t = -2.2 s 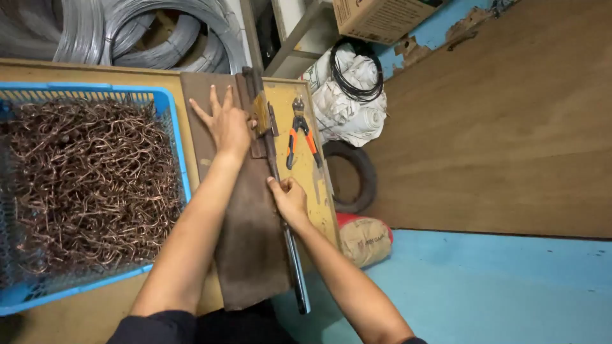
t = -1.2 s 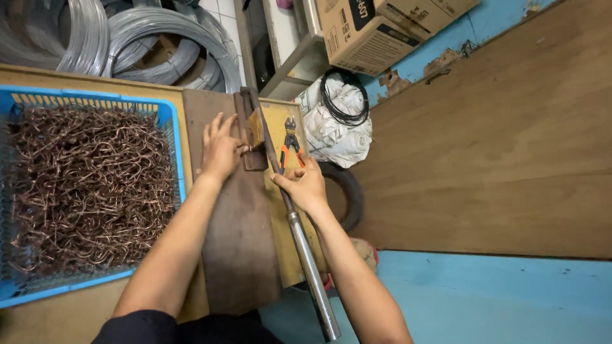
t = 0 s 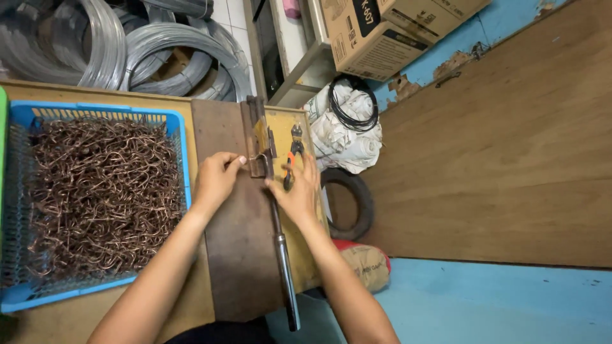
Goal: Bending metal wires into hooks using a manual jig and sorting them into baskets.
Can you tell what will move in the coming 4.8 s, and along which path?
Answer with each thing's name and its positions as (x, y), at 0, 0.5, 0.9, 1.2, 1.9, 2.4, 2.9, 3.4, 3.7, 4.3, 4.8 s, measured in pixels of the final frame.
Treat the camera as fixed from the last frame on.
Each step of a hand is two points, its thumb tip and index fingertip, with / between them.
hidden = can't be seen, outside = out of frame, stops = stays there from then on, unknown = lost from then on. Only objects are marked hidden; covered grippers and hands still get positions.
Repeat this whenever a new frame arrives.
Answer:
long metal jig lever: (277, 222) (267, 217) (267, 217) (267, 217) (267, 217) (267, 217) (267, 217) (267, 217) (267, 217) (282, 217) (300, 209)
copper wire piece: (252, 159) (138, 150) (143, 145) hidden hidden hidden hidden hidden hidden hidden hidden
copper wire piece: hidden hidden hidden hidden hidden hidden outside (152, 209) (224, 187) (242, 147) (249, 147)
left hand: (242, 161)/(241, 162) (120, 154)/(121, 149) (130, 147)/(130, 144) (84, 170)/(88, 161) outside outside outside (144, 239)/(147, 205) (208, 195)/(211, 188) (230, 152)/(229, 153) (238, 152)/(237, 151)
right hand: (266, 182)/(283, 166) (153, 152)/(153, 144) (151, 156)/(155, 152) (147, 153)/(153, 154) outside outside outside (166, 190)/(164, 201) (240, 176)/(231, 182) (269, 193)/(281, 195) (285, 181)/(295, 186)

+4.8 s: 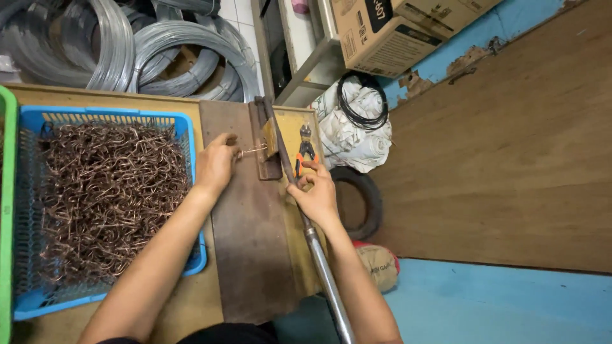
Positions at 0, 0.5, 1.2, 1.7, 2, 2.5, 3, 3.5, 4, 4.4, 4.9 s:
long metal jig lever: (305, 218) (304, 224) (304, 223) (297, 225) (295, 229) (291, 228) (293, 224) (289, 222) (284, 212) stops
copper wire piece: (251, 150) (254, 150) (257, 153) (266, 151) (266, 147) (265, 145) (266, 143) (268, 143) hidden hidden hidden
left hand: (240, 155)/(240, 153) (244, 152)/(244, 151) (253, 159)/(254, 158) (264, 152)/(265, 152) (266, 152)/(265, 151) (263, 142)/(268, 140) stops
right hand: (290, 188)/(300, 192) (288, 192)/(298, 194) (287, 191)/(296, 193) (282, 194)/(293, 197) (282, 197)/(292, 200) (276, 197)/(287, 200) (295, 191)/(281, 225) (283, 191)/(279, 230) (275, 186)/(270, 221) (282, 191)/(276, 223) (280, 191)/(274, 226)

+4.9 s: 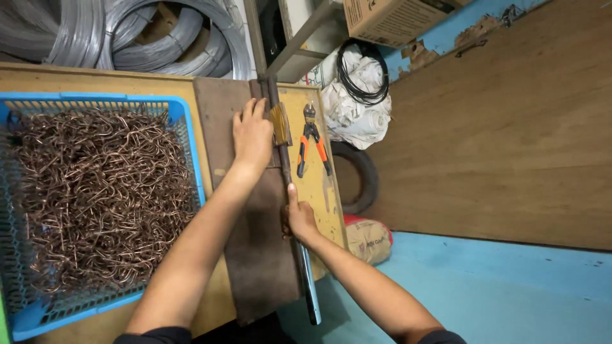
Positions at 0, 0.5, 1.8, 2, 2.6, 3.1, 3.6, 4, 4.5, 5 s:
long metal jig lever: (294, 212) (293, 212) (303, 222) (311, 219) (314, 216) (292, 218) (282, 220) stops
copper wire piece: hidden hidden (266, 137) (265, 142) (265, 160) (263, 159) (240, 157) (161, 136) hidden hidden
left hand: (267, 131)/(269, 128) (264, 133)/(268, 127) (266, 133)/(266, 113) (265, 140)/(266, 110) (260, 162)/(260, 157) (254, 162)/(255, 159) (230, 162)/(232, 159) (140, 135)/(145, 134) (115, 139)/(110, 127) outside
right hand: (286, 186)/(280, 221) (286, 186)/(279, 222) (287, 202)/(298, 206) (296, 196)/(305, 198) (299, 194)/(307, 195) (281, 205)/(292, 203) (251, 164)/(244, 156) (173, 141)/(168, 133) (158, 131)/(154, 128) outside

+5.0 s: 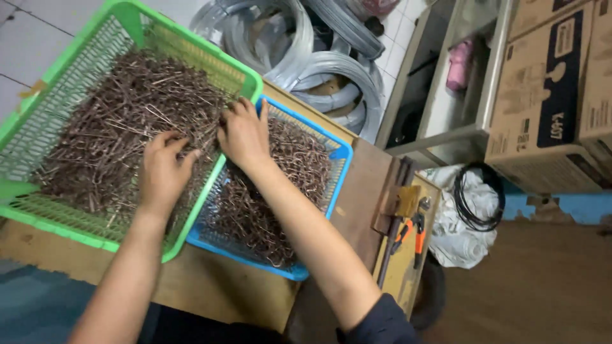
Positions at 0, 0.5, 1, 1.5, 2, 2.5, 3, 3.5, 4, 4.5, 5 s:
long metal jig lever: (382, 275) (382, 275) (382, 275) (382, 275) (390, 282) (418, 293) (429, 294) (424, 292) (407, 290) (397, 289) (405, 285)
copper wire piece: hidden hidden (294, 160) (387, 194) (396, 192) (388, 202) (386, 202) (403, 201) stops
left hand: (198, 155)/(189, 143) (182, 139)/(184, 139) (275, 166)/(277, 156) (371, 195)/(376, 190) (383, 192)/(383, 191) (378, 200)/(379, 198) (374, 201)/(374, 201) (399, 202)/(400, 200) (403, 200)/(403, 199) stops
right hand: (221, 130)/(224, 118) (214, 122)/(218, 116) (312, 167)/(312, 160) (399, 199)/(402, 192) (388, 260)/(397, 268) (411, 270)/(421, 280) (422, 269)/(431, 277) (418, 268)/(427, 276) (402, 266)/(411, 274) (409, 260)/(383, 271) (418, 252)/(397, 279)

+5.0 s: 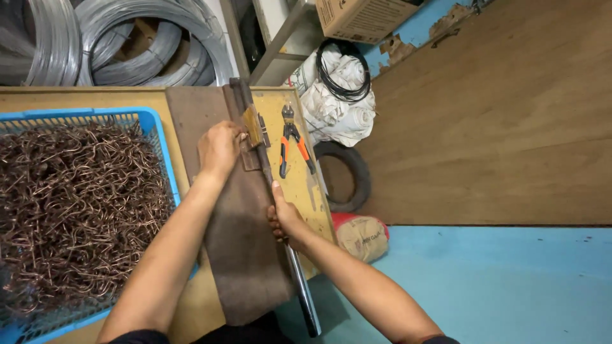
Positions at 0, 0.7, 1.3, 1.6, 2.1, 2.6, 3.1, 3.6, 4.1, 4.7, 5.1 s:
long metal jig lever: (282, 220) (280, 211) (277, 209) (277, 208) (278, 218) (294, 216) (296, 214) (278, 224) (271, 224) stops
copper wire piece: (245, 136) (245, 133) (245, 134) (245, 135) (246, 136) (243, 150) (244, 160) (228, 175) (194, 258) (128, 283) hidden
left hand: (243, 136)/(242, 134) (245, 133)/(244, 129) (245, 132)/(243, 129) (240, 130)/(243, 128) (242, 135)/(242, 133) (246, 153)/(244, 148) (240, 163)/(238, 160) (218, 181)/(218, 178) (175, 268)/(179, 261) (111, 288)/(112, 280) outside
right hand: (277, 181)/(274, 219) (272, 184)/(267, 216) (273, 183)/(267, 220) (273, 183)/(267, 220) (266, 199)/(278, 201) (278, 196)/(289, 198) (278, 196)/(287, 197) (265, 212)/(277, 213) (206, 263)/(205, 237) (142, 286)/(135, 282) (75, 276)/(75, 268)

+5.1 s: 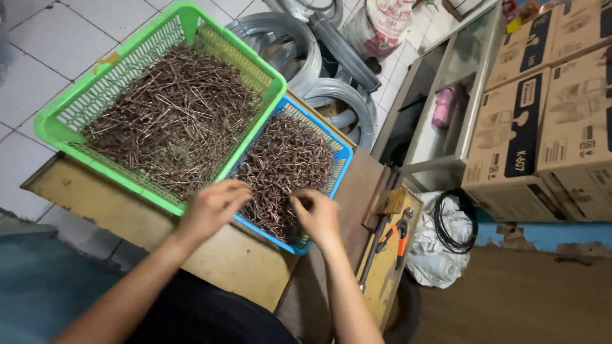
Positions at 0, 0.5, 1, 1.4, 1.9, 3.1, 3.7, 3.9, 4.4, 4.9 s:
long metal jig lever: (366, 272) (366, 272) (366, 272) (366, 272) (366, 272) (366, 272) (374, 274) (392, 280) (400, 279) (398, 281)
copper wire piece: hidden hidden (258, 162) (325, 190) (362, 230) (390, 224) (382, 202) (380, 203) (393, 204) (390, 205)
left hand: (245, 196)/(249, 193) (199, 169)/(199, 166) (254, 171)/(251, 160) (314, 190)/(316, 188) (343, 234)/(342, 235) (377, 217)/(381, 217) (372, 199)/(371, 197) (369, 200)/(368, 197) (388, 203)/(390, 194) (385, 204)/(386, 201)
right hand: (292, 202)/(293, 199) (226, 144)/(224, 145) (266, 164)/(267, 159) (338, 199)/(335, 194) (379, 225)/(376, 224) (392, 252)/(396, 253) (376, 263)/(383, 270) (394, 267)/(400, 272) (403, 266)/(408, 270) (402, 266)/(407, 272)

